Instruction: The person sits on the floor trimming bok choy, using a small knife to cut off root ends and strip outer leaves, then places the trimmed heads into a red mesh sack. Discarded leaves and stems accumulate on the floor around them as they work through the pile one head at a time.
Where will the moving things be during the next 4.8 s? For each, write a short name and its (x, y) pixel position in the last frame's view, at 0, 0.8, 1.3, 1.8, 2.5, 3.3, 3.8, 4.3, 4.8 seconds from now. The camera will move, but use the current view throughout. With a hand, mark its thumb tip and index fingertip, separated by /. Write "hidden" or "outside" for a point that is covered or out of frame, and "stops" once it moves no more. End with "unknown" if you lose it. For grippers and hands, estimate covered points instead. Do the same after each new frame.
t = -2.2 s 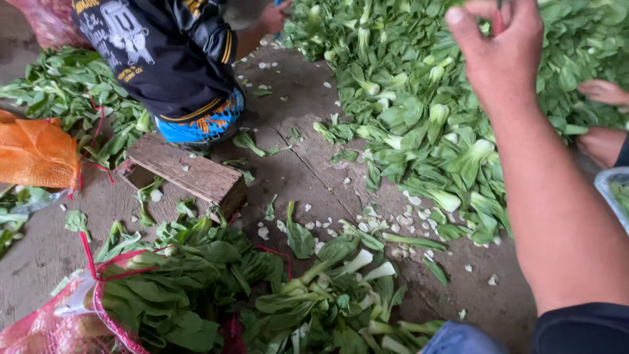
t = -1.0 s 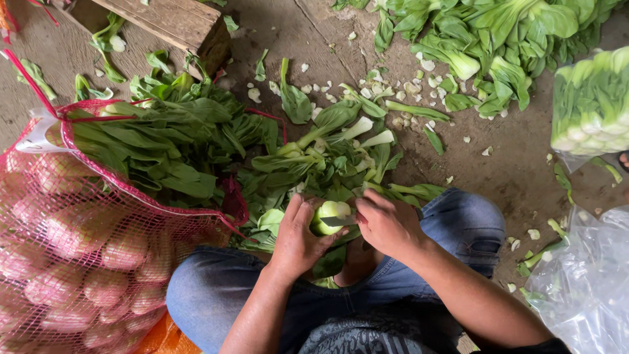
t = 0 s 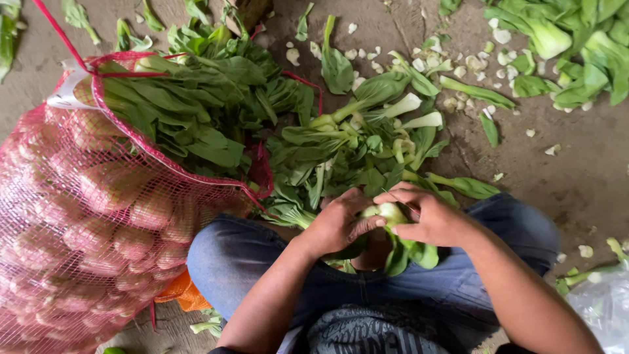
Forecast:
small knife with red handle: (437, 175) (508, 128) hidden hidden (362, 194) (392, 203) (401, 179) (391, 164) outside
bok choy head: (398, 228) (438, 114) (373, 205) hidden hidden hidden hidden hidden hidden
bok choy head: hidden hidden hidden (327, 151) (349, 186) (351, 185) (385, 209) (403, 204) hidden
left hand: (378, 226)/(376, 209) (319, 227)/(313, 218) (315, 216)/(315, 198) (345, 165)/(329, 132) (362, 212)/(347, 163) (368, 196)/(352, 150) (358, 189)/(363, 171) (341, 186)/(330, 172) (329, 168)/(330, 158)
right hand: (396, 232)/(379, 204) (477, 130)/(490, 118) (391, 206)/(391, 186) outside (382, 192)/(386, 186) (377, 206)/(378, 171) (388, 218)/(378, 181) (401, 182)/(398, 159) (590, 3)/outside

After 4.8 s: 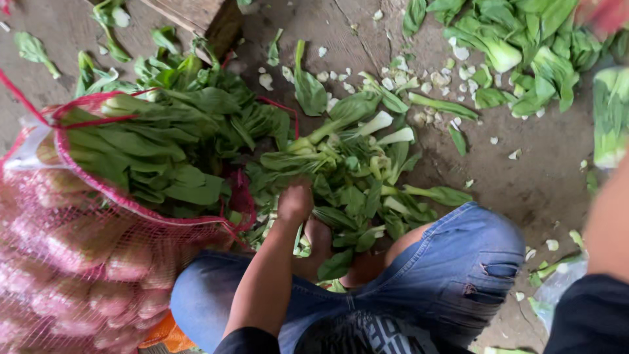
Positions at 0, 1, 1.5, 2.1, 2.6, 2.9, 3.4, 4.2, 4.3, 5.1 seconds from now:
small knife with red handle: (598, 14) (382, 175) (381, 213) (358, 231) (382, 224) hidden hidden (409, 166) (408, 166) (337, 237)
bok choy head: hidden (331, 178) (343, 225) (346, 241) (351, 230) (382, 232) hidden hidden hidden hidden
large bok choy head: hidden hidden hidden hidden hidden hidden hidden (296, 169) (289, 166) (333, 217)
left hand: (308, 187)/(308, 177) (323, 194)/(318, 175) (350, 238)/(349, 207) (352, 255)/(349, 226) (353, 245)/(348, 215) (316, 209)/(303, 189) (289, 161)/(286, 154) (304, 180)/(293, 157) (296, 178)/(279, 149) (345, 236)/(313, 194)
right hand: (517, 56)/(528, 20) (361, 184)/(358, 161) (358, 235)/(355, 192) (374, 227)/(366, 210) (368, 234)/(360, 203) (390, 205)/(378, 194) (479, 64)/(480, 39) (401, 173)/(402, 160) (400, 175)/(400, 161) (361, 227)/(367, 220)

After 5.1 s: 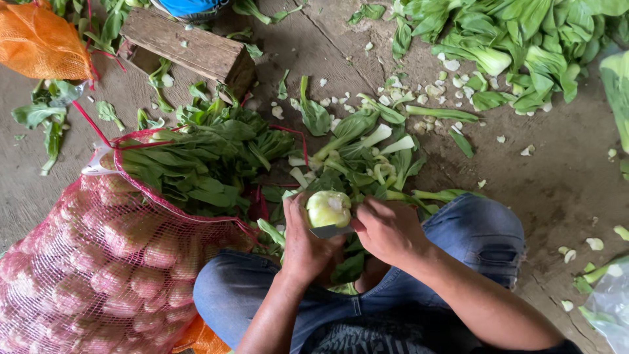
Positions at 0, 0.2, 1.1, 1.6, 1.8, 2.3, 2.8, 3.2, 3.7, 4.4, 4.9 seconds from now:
small knife with red handle: (334, 230) (338, 225) (364, 217) (387, 193) (382, 193) (372, 189) (346, 254) (364, 211) (373, 189) (435, 160) (422, 183)
large bok choy head: (328, 210) (332, 220) (336, 220) (364, 188) (357, 204) (323, 255) (334, 247) (331, 243) (357, 223) hidden hidden
left hand: (342, 228)/(308, 190) (344, 235)/(310, 198) (327, 225)/(325, 193) (324, 235)/(321, 208) (342, 228)/(327, 192) (315, 248)/(330, 224) (329, 268)/(336, 230) (327, 264)/(330, 228) (308, 205)/(314, 199) (296, 184)/(288, 173) (227, 170)/(232, 156)
right hand: (356, 220)/(360, 213) (357, 221)/(359, 211) (344, 241)/(342, 194) (366, 214)/(374, 174) (360, 221)/(360, 175) (373, 196)/(369, 179) (365, 236)/(355, 224) (383, 215)/(376, 208) (367, 215)/(365, 207) (430, 121)/(424, 107) (399, 190)/(395, 168)

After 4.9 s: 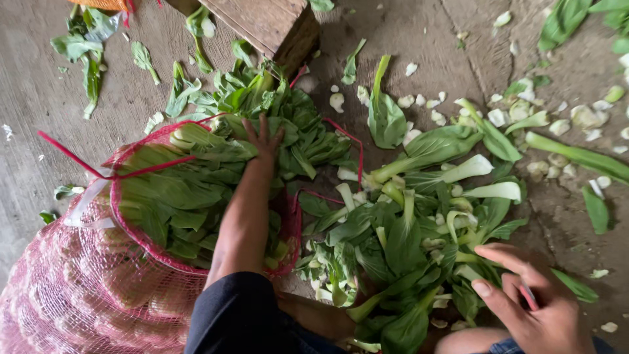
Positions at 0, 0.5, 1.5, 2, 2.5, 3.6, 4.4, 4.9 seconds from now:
small knife with red handle: (527, 295) (541, 304) (535, 286) (538, 301) (529, 310) (521, 293) (555, 269) (592, 275)
bok choy head: hidden hidden (336, 128) (336, 128) (311, 162) (439, 243) (439, 243) hidden
bunch of bok choy: hidden hidden hidden hidden hidden (198, 168) (269, 133) (370, 218)
left hand: (269, 151)/(277, 132) (274, 152)/(281, 146) (340, 186)/(315, 159) (312, 134)/(292, 96) (346, 168)/(330, 127) (231, 165)/(244, 148) (261, 146)/(268, 135) (319, 236)/(334, 223)
right hand: (484, 284)/(489, 249) (490, 285)/(495, 259) (497, 277)/(500, 255) (494, 287)/(495, 266) (488, 290)/(491, 269) (481, 282)/(484, 256) (509, 267)/(509, 247) (534, 265)/(538, 250)

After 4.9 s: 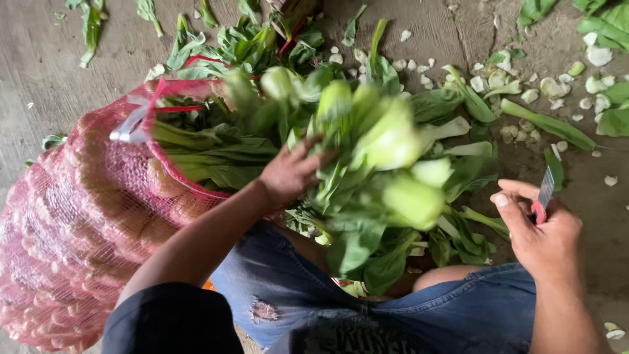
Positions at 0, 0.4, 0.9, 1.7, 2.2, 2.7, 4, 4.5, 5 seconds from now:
small knife with red handle: (543, 200) (525, 188) (526, 176) (492, 198) (449, 216) (398, 254) (419, 252) (535, 241) outside
bunch of bok choy: (364, 148) (349, 161) (356, 155) (363, 156) stops
bok choy head: hidden hidden hidden hidden (372, 196) (393, 251) (375, 276) (368, 288) outside
left hand: (313, 182)/(327, 170) (303, 204)/(313, 190) (371, 185)/(368, 165) (385, 192)/(386, 168) (376, 217)/(358, 178) (391, 271)/(382, 234) (366, 283)/(386, 229) (361, 228)/(359, 182) (388, 210)/(390, 188)
right hand: (498, 195)/(502, 185) (489, 192)/(496, 177) (491, 182)/(497, 173) (469, 194)/(474, 181) (458, 223)/(460, 204) (424, 261)/(426, 241) (430, 254)/(428, 235) (412, 288)/(400, 251) outside

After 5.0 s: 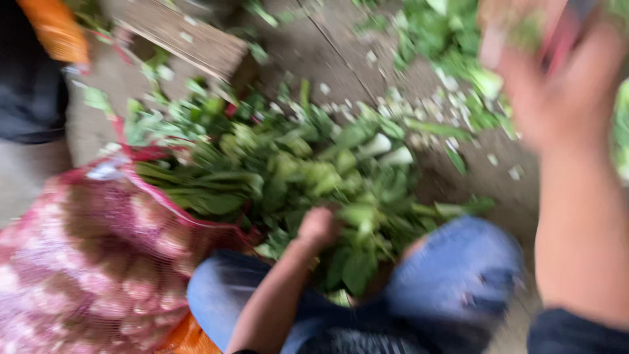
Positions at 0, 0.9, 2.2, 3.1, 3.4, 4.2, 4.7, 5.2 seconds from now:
small knife with red handle: (563, 37) (432, 162) (339, 232) (356, 232) (363, 232) (363, 228) (368, 230) (619, 144)
bok choy head: hidden (331, 188) (334, 223) (339, 230) (332, 229) (345, 225) (362, 233) hidden
left hand: (346, 220)/(343, 203) (331, 208)/(318, 170) (343, 237)/(315, 207) (341, 243)/(317, 196) (347, 246)/(322, 203) (345, 248)/(340, 204) (341, 250)/(329, 185) (371, 244)/(372, 228)
right hand: (474, 80)/(485, 37) (418, 161)/(420, 152) (360, 229)/(364, 224) (350, 213)/(352, 195) (365, 240)/(364, 203) (357, 240)/(357, 207) (373, 248)/(361, 213) (563, 144)/(584, 118)

